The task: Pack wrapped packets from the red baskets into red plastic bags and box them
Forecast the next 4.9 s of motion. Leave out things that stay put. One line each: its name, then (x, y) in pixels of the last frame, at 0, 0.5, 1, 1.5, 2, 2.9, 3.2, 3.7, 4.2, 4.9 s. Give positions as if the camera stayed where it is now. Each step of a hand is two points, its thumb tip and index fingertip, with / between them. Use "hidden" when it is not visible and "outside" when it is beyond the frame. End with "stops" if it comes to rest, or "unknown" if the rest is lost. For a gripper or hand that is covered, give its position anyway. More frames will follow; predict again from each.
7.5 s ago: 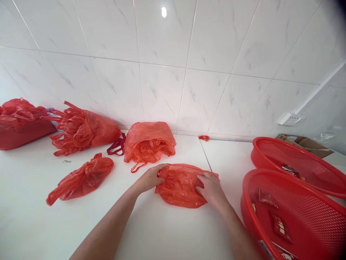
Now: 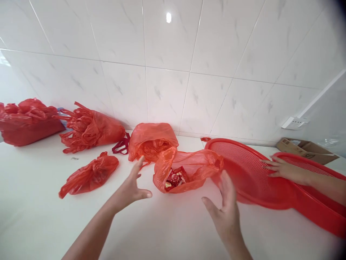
red plastic bag: (184, 171) (185, 167) (182, 173) (179, 183) (186, 190) (183, 187) (185, 188) (182, 185) (177, 181) (113, 187)
left hand: (153, 192)/(144, 157) (174, 165)/(175, 164) (164, 159)/(166, 160) (172, 164)/(171, 166) (181, 174)/(183, 164) (179, 169)/(178, 172) (182, 173)/(182, 175) (170, 171)/(172, 171) (170, 189)/(168, 166) (101, 187)/(107, 175)
right hand: (206, 195)/(226, 174) (201, 165)/(204, 150) (202, 154)/(199, 162) (173, 174)/(172, 161) (180, 168)/(184, 174) (183, 171)/(181, 169) (184, 171)/(181, 165) (188, 166)/(187, 164) (190, 163)/(189, 162) (184, 167)/(183, 167)

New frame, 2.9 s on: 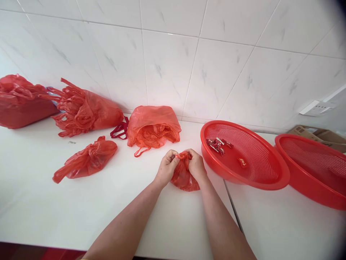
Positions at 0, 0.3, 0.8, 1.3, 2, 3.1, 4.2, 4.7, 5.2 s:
red plastic bag: (184, 176) (186, 177) (183, 173) (178, 169) (111, 172) (98, 171) stops
red plastic bag: hidden hidden hidden hidden hidden (170, 149) (173, 163) (166, 163) (168, 171)
left hand: (180, 156)/(179, 160) (184, 160)/(183, 162) (170, 158)/(173, 159) (170, 177)/(168, 153) (97, 173)/(102, 161) (169, 153)/(172, 152) (152, 160)/(159, 155) (145, 149)/(142, 148) (162, 173)/(164, 168)
right hand: (184, 158)/(183, 155) (186, 158)/(183, 152) (190, 152)/(189, 151) (193, 149)/(191, 149) (186, 154)/(185, 154) (175, 156)/(177, 146) (189, 152)/(193, 146) (172, 165)/(172, 158) unknown

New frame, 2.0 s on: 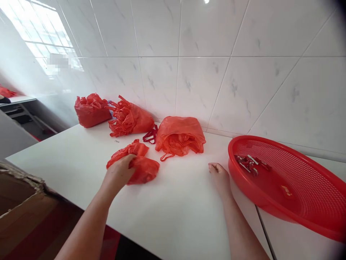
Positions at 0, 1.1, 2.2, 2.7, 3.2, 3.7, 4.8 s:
red plastic bag: (142, 170) (131, 168) stops
red plastic bag: hidden (194, 159) (195, 174) (189, 172) (190, 181) (195, 186) (189, 180)
red perforated basket: (287, 184) (287, 184) (287, 184) (287, 184) (287, 184) (287, 184) (294, 192)
left hand: (133, 168)/(138, 159) (194, 162)/(196, 162) (176, 166)/(183, 163) (172, 154)/(169, 154) (185, 181)/(187, 176) (185, 177)/(196, 173) unknown
right hand: (210, 166)/(208, 166) (199, 166)/(202, 157) (214, 165)/(219, 159) (194, 175)/(195, 168) unknown

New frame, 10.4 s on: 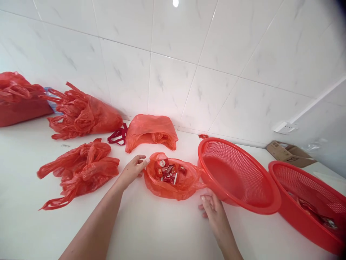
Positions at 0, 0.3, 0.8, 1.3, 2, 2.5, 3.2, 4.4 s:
red plastic bag: (171, 178) (172, 176) (179, 174) (186, 171) (179, 184) (175, 187) (178, 190) (175, 188)
left hand: (149, 160)/(147, 158) (152, 161)/(150, 154) (158, 140)/(154, 132) (163, 126)/(160, 111) (174, 162)/(174, 154) (170, 161)/(169, 163) (174, 174)/(180, 174) (155, 203)/(156, 204)
right hand: (204, 196)/(205, 190) (200, 177)/(197, 173) (212, 163)/(208, 157) (242, 149)/(236, 150) (208, 166)/(200, 168) (184, 169)/(180, 158) (185, 166)/(180, 171) (186, 167)/(186, 163)

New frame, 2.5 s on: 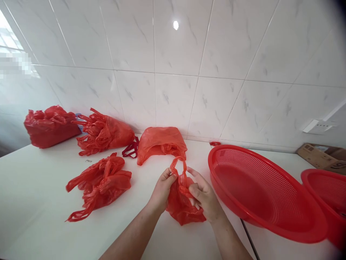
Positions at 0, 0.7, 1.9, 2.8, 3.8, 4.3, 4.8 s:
red plastic bag: (107, 191) (107, 191) (107, 191) (114, 183) (47, 178) hidden hidden
red plastic bag: (184, 201) (188, 206) (185, 203) (112, 216) (38, 199) hidden hidden
knotted red plastic bag: (97, 172) (97, 172) (97, 172) (94, 172) (46, 161) hidden hidden
left hand: (178, 173)/(177, 175) (184, 187)/(189, 187) (164, 220)/(165, 221) (109, 204)/(112, 176) (23, 185)/(35, 171) unknown
right hand: (192, 182)/(188, 170) (194, 179)/(189, 184) (197, 179)/(197, 174) (194, 184)/(192, 181) (192, 185)/(190, 182) (190, 185)/(188, 183) (188, 187)/(185, 185)

